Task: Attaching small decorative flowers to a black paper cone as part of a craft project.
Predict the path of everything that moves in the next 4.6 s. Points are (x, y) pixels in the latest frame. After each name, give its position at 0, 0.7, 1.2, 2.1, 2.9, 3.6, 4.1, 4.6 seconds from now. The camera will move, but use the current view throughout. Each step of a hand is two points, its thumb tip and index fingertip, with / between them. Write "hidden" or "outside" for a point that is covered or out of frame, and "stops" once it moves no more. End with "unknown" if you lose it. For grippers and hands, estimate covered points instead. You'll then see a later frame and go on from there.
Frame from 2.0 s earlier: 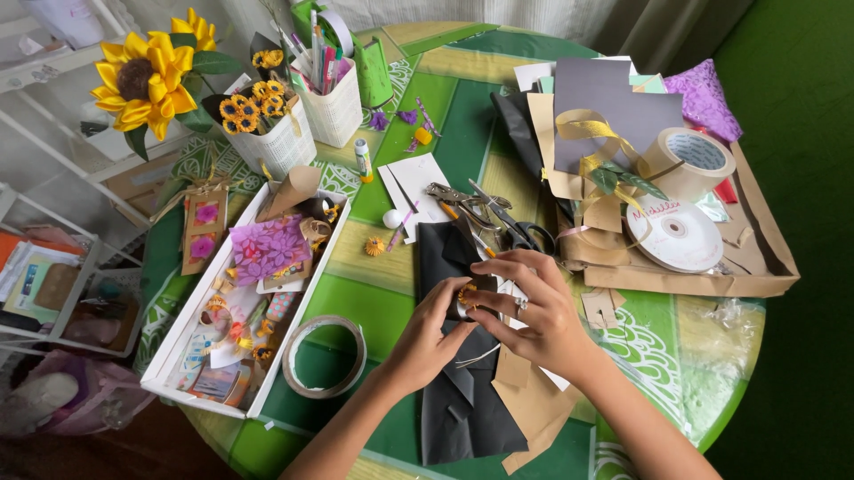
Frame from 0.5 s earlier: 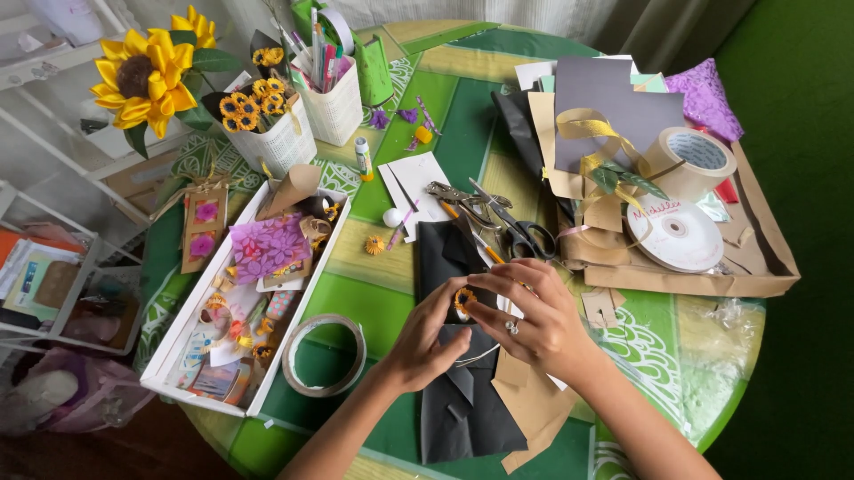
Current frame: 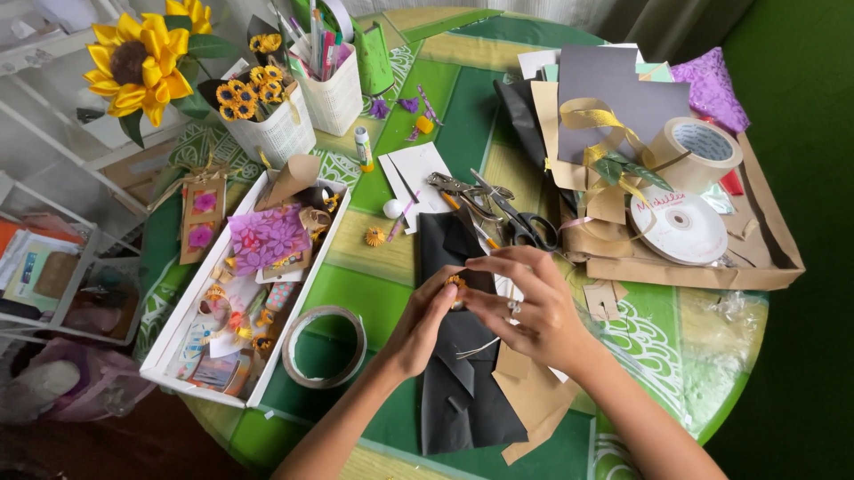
left hand: (451, 289)/(483, 286) (445, 282)/(486, 282) (441, 288)/(473, 274) (446, 294)/(480, 283) (446, 296)/(483, 286) (445, 294)/(480, 286) (443, 277)/(479, 284) (438, 272)/(474, 286)
right hand: (471, 303)/(460, 293) (471, 304)/(458, 289) (478, 298)/(469, 288) (467, 298)/(465, 299) (468, 301)/(463, 298) (467, 299)/(469, 296) (479, 285)/(467, 278) (476, 290)/(459, 283)

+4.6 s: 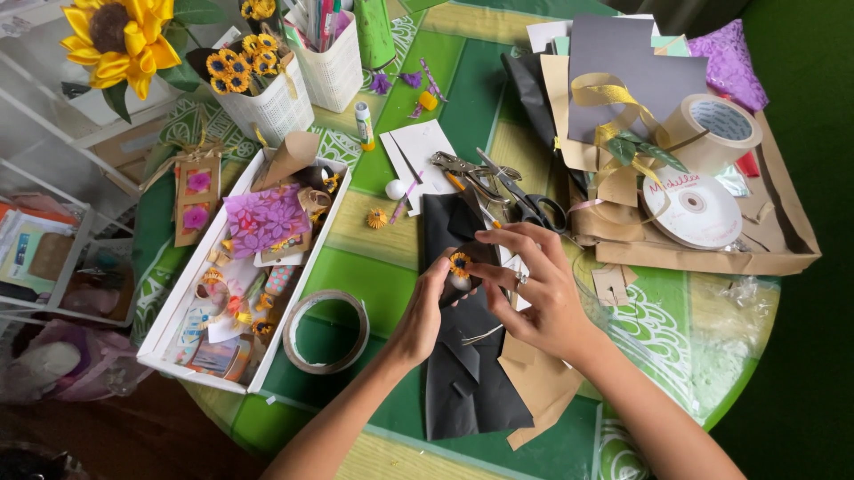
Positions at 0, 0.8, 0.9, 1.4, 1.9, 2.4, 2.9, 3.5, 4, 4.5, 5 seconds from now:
black paper cone with a small sunflower: (462, 272) (458, 271) (430, 251) (342, 226) (377, 236) (392, 241) (452, 270) (450, 269) (447, 270) (449, 267) (450, 263)
small yellow-orange paper flower: (378, 219) (378, 219) (378, 219) (378, 219) (417, 223) (458, 228) (502, 233) (468, 251) (455, 258) stops
left hand: (445, 257)/(483, 272) (441, 252)/(474, 268) (409, 233)/(452, 244) (314, 209)/(358, 220) (351, 212)/(401, 221) (374, 214)/(412, 232) (447, 252)/(470, 268) (450, 261)/(467, 273) (446, 260)/(462, 252) (447, 265)/(466, 242) (457, 276)/(471, 250)
right hand: (486, 276)/(468, 269) (496, 275)/(474, 258) (506, 260)/(487, 239) (387, 229)/(385, 215) (386, 238)/(376, 205) (416, 214)/(399, 191) (517, 240)/(510, 233) (475, 262)/(476, 256) (472, 269)/(468, 268) (474, 270)/(466, 264) (466, 273)/(461, 264)

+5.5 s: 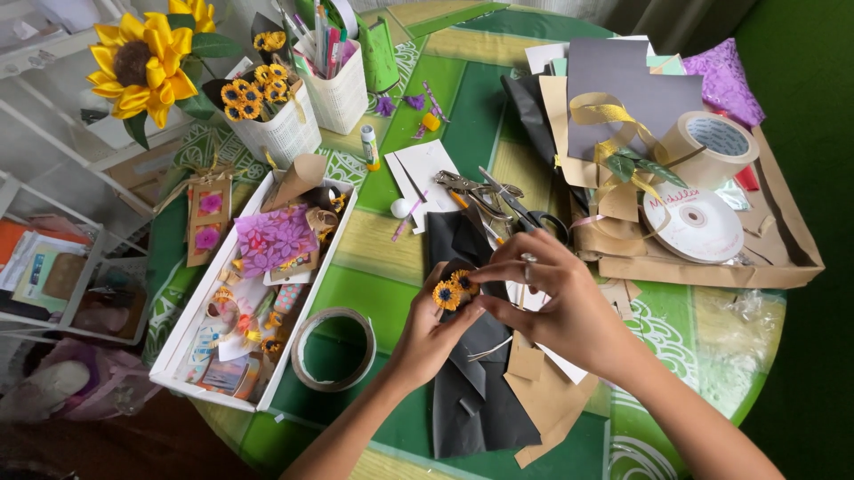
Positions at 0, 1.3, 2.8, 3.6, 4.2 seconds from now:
right hand: (481, 297)/(465, 275) (450, 289)/(493, 321) (456, 281)/(470, 292) (449, 301)/(478, 313) (464, 292)/(464, 281)

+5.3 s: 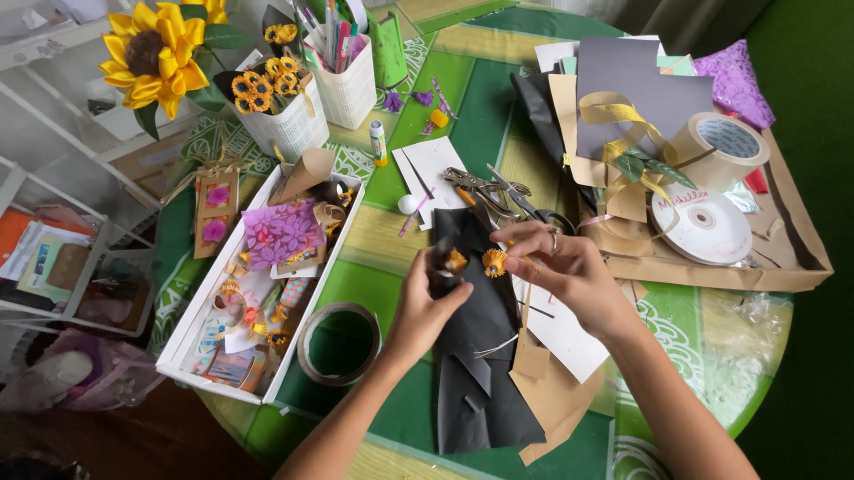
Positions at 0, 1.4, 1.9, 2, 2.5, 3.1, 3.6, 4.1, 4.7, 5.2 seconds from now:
black paper cone with a small sunflower: (446, 265) (442, 266) (442, 266) (440, 267) (438, 261) (437, 264) (447, 283) (427, 260) (419, 262) (419, 262)
small yellow-orange paper flower: (495, 261) (479, 271) (477, 271) (476, 269) (483, 257) (471, 285) (469, 282) (467, 279) (479, 281) (476, 281)
left hand: (470, 284)/(456, 258) (479, 282)/(470, 276) (483, 283)/(474, 274) (478, 282)/(469, 273) (473, 280)/(465, 271) (470, 275)/(452, 269) (459, 299)/(460, 271) (443, 272)/(417, 229) (267, 321)/(265, 312) (319, 310)/(311, 291)
right hand: (504, 267)/(500, 270) (486, 283)/(477, 272) (483, 282)/(480, 274) (478, 282)/(477, 273) (485, 271)/(491, 265) (474, 278)/(470, 272) (459, 293)/(463, 282) (472, 290)/(475, 271) (486, 269)/(488, 263) (480, 281)/(471, 266)

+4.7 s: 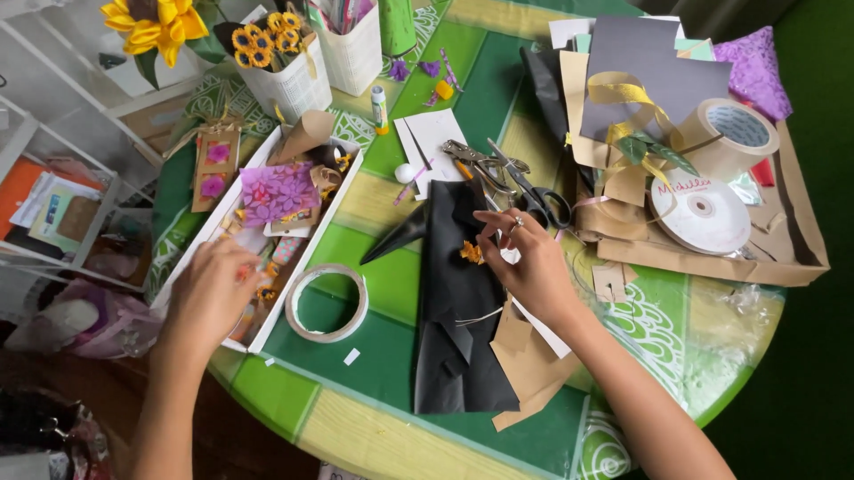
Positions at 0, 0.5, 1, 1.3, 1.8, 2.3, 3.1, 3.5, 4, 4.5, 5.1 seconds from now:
small orange paper flower with dark blue center: hidden (301, 255) (455, 266) (465, 259) (469, 249) (465, 249) (460, 250) (459, 255) (469, 250) (458, 248) (462, 241)
left hand: (261, 279)/(260, 270) (310, 269)/(303, 249) (453, 264)/(462, 254) (472, 263)/(475, 251) (465, 255)/(468, 239) (460, 252)/(463, 240) (466, 258)/(463, 236) (470, 262)/(468, 241) (470, 258)/(468, 245) (465, 258)/(462, 234) (459, 253)/(461, 233)
right hand: (479, 240)/(481, 235) (472, 251)/(463, 236) (471, 271)/(454, 248) (466, 258)/(467, 240) (476, 251)/(472, 243) (475, 245)/(467, 242) (467, 245)/(460, 246) (463, 249)/(461, 246) (474, 236)/(472, 252) (468, 248)/(462, 244) (461, 255)/(460, 236)

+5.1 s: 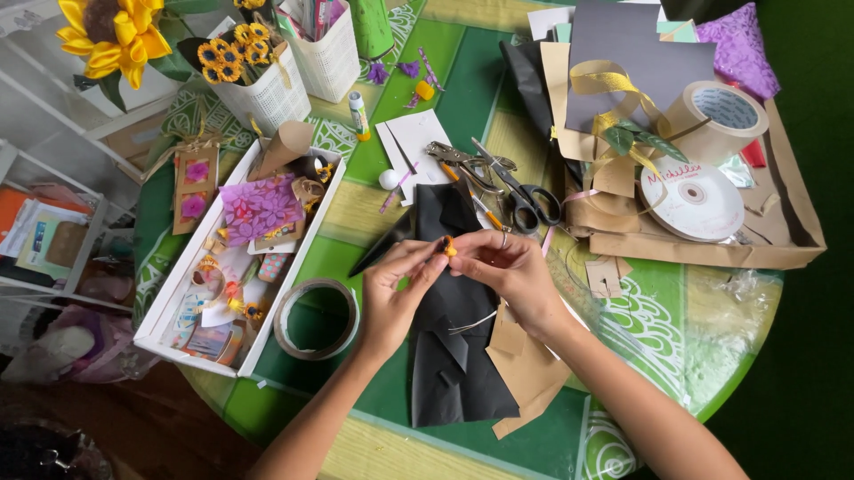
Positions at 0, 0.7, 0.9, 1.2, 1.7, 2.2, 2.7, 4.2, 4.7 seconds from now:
small orange paper flower with dark blue center: (448, 248) (446, 257) (445, 264) (449, 263) (448, 283) (458, 288) (462, 287) (446, 267) (448, 264)
left hand: (445, 261)/(446, 240) (446, 266)/(445, 248) (455, 275)/(450, 248) (463, 284)/(426, 224) (464, 286)/(461, 269) (436, 288)/(447, 274) (466, 297)/(462, 273) (445, 276)/(443, 268) (458, 287)/(452, 262)
right hand: (448, 262)/(447, 243) (443, 266)/(442, 252) (445, 270)/(441, 259) (460, 259)/(448, 255) (462, 278)/(442, 279) (467, 277)/(445, 291) (475, 272)/(452, 288) (450, 279)/(452, 263) (452, 269)/(450, 258)

